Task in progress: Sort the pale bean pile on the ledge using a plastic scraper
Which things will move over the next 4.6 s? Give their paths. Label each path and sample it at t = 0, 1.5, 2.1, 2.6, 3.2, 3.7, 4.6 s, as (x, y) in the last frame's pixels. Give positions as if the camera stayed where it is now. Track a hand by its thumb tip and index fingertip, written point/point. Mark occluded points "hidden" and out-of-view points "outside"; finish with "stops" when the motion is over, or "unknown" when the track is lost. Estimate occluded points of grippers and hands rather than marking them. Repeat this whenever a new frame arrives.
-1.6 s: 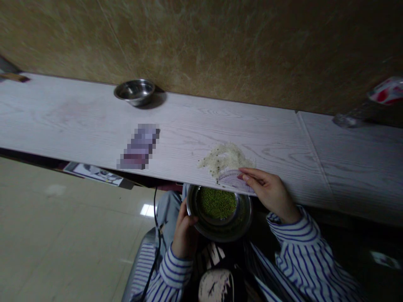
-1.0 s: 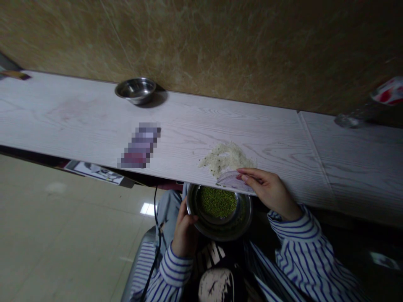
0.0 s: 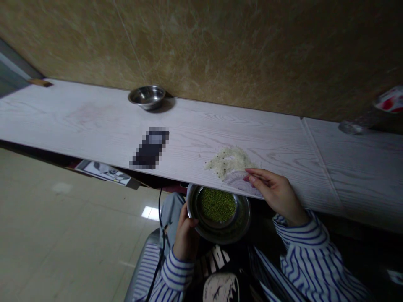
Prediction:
steel bowl of green mung beans: (219, 211) (127, 218) (130, 215) (146, 215) (187, 217) (196, 215) (211, 210)
clear semicircular plastic scraper: (240, 181) (166, 166) (170, 161) (190, 139) (247, 155) (239, 188) (244, 176)
left hand: (196, 218)/(195, 199) (97, 236)/(103, 224) (101, 231)/(107, 224) (121, 231)/(125, 216) (166, 226)/(166, 213) unknown
right hand: (247, 176)/(242, 171) (159, 155)/(150, 152) (162, 149)/(155, 146) (194, 133)/(189, 123) (256, 155)/(251, 144) (250, 187)/(240, 180) (256, 176)/(244, 170)

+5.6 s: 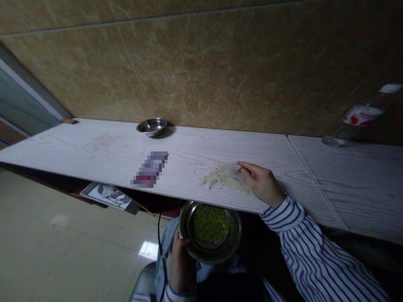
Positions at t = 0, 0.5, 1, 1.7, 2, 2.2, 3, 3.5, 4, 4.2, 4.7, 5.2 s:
steel bowl of green mung beans: (210, 230) (214, 229) (214, 229) (206, 228) (205, 227) (204, 225) (209, 223) (211, 222) (213, 223) (215, 226) stops
clear semicircular plastic scraper: (233, 172) (233, 164) (233, 164) (233, 166) (225, 171) (218, 167) (199, 173) (205, 175) (218, 167) (224, 172) (228, 173) (229, 174)
left hand: (190, 234)/(188, 218) (192, 234)/(190, 219) (191, 235)/(190, 218) (185, 232)/(185, 219) (182, 231)/(182, 217) (181, 227)/(180, 214) (186, 223)/(183, 210) (189, 223)/(186, 211) (193, 226)/(189, 212) (194, 228)/(190, 216) (196, 225)/(191, 220) (198, 224)/(192, 216)
right hand: (242, 170)/(233, 164) (240, 163)/(234, 156) (240, 160)/(234, 155) (239, 163)/(236, 158) (230, 170)/(226, 163) (224, 165)/(219, 161) (199, 166)/(193, 168) (207, 169)/(202, 169) (225, 163)/(219, 160) (231, 169)/(226, 165) (235, 169)/(229, 167) (236, 170)/(231, 168)

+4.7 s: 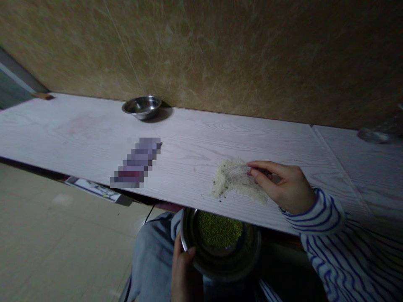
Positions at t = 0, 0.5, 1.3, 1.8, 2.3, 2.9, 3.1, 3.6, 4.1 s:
steel bowl of green mung beans: (220, 241) (222, 241) (226, 246) (226, 245) (227, 245) (228, 246) (228, 245) (227, 246) (224, 245)
clear semicircular plastic scraper: (241, 175) (243, 177) (250, 188) (249, 193) (253, 197) (249, 195) (247, 195) (239, 199) (242, 197)
left hand: (195, 242)/(189, 232) (197, 241)/(190, 228) (199, 248)/(193, 223) (201, 248)/(194, 226) (200, 246)/(194, 227) (201, 247)/(195, 225) (201, 245)/(196, 224) (199, 249)/(193, 224) (196, 248)/(191, 223)
right hand: (252, 171)/(244, 167) (254, 172)/(246, 168) (265, 184)/(256, 178) (265, 189)/(255, 184) (267, 193)/(258, 188) (264, 192)/(254, 185) (262, 192)/(252, 185) (253, 195)/(243, 189) (258, 196)/(249, 190)

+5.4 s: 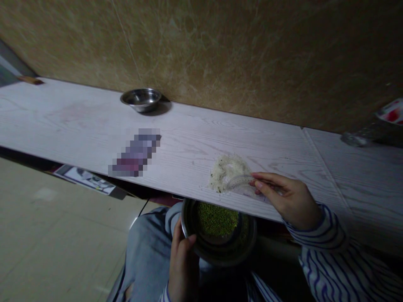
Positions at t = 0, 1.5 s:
right hand: (255, 183)/(248, 176) (259, 193)/(252, 187)

